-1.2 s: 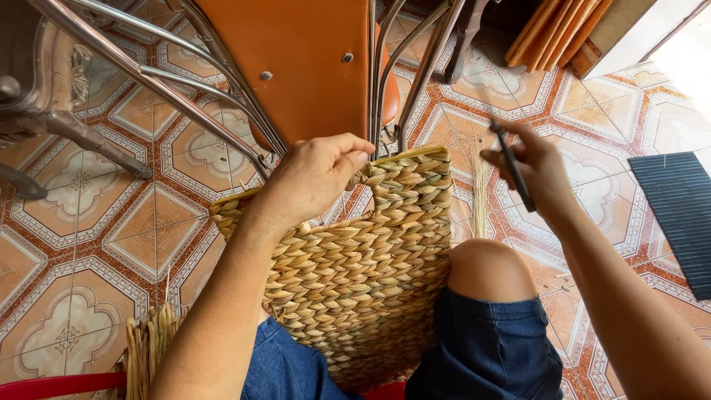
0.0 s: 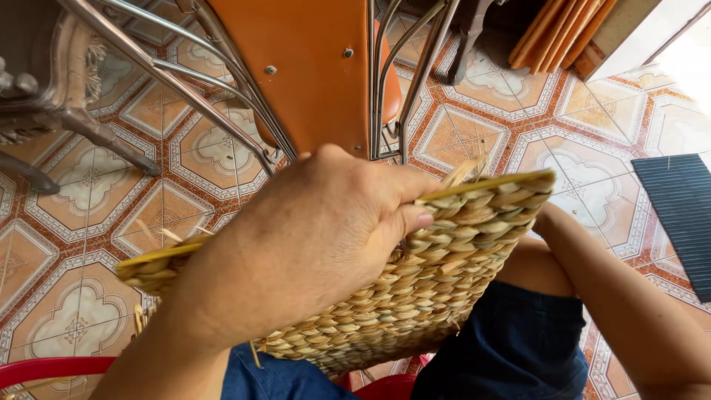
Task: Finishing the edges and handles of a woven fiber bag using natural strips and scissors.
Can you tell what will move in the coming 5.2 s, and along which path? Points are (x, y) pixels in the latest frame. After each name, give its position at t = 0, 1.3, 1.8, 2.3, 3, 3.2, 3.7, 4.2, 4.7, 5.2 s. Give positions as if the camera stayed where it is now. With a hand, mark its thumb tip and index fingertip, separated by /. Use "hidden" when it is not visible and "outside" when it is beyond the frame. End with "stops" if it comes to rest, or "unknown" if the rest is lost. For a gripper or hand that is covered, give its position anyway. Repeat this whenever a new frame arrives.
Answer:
woven fiber bag panel: (383, 278) (298, 249) (352, 240) (370, 243) (386, 283) (379, 289) (375, 292) (380, 291) (376, 300) (375, 291)
black-handled metal scissors: hidden (430, 190) (482, 231) (508, 285) (481, 225) (421, 218) (387, 224) (403, 218) (394, 228) (378, 223)
long dried fiber strip: hidden (207, 389) (194, 305) (211, 268) (301, 252) (296, 247) (288, 267) (280, 287) (279, 256) (277, 250)
left hand: (426, 212)/(434, 206) (129, 314)/(126, 205) (209, 181)/(269, 102) (257, 158)/(312, 126) (304, 230)/(286, 233) (309, 239)/(286, 234) (302, 227)/(304, 227) (251, 228)/(254, 225) (284, 259)/(277, 254) (274, 252)/(274, 255)
right hand: (478, 228)/(460, 214) (418, 196)/(422, 164) (471, 226)/(472, 204) (489, 272)/(486, 253) (503, 255)/(504, 201) (440, 248)/(423, 200) (416, 253)/(378, 207) (424, 246)/(396, 204) (421, 251)/(385, 212) (404, 245)/(367, 209)

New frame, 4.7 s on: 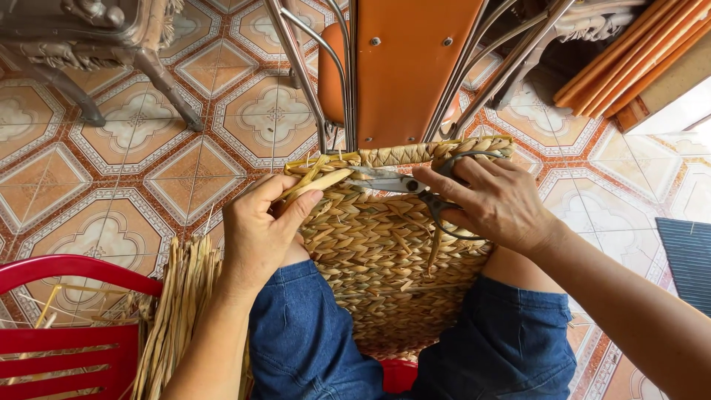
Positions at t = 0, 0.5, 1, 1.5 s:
black-handled metal scissors: (418, 187) (404, 180) (448, 217) (522, 180)
long dried fiber strip: (312, 188) (311, 182) (313, 205) hidden
left hand: (316, 193)/(309, 188) (308, 184)/(306, 189) (318, 201)/(326, 204) (435, 200)/(420, 201)
right hand: (438, 215)/(415, 166) (423, 206)/(399, 162) (459, 240)/(443, 206) (524, 207)/(531, 161)

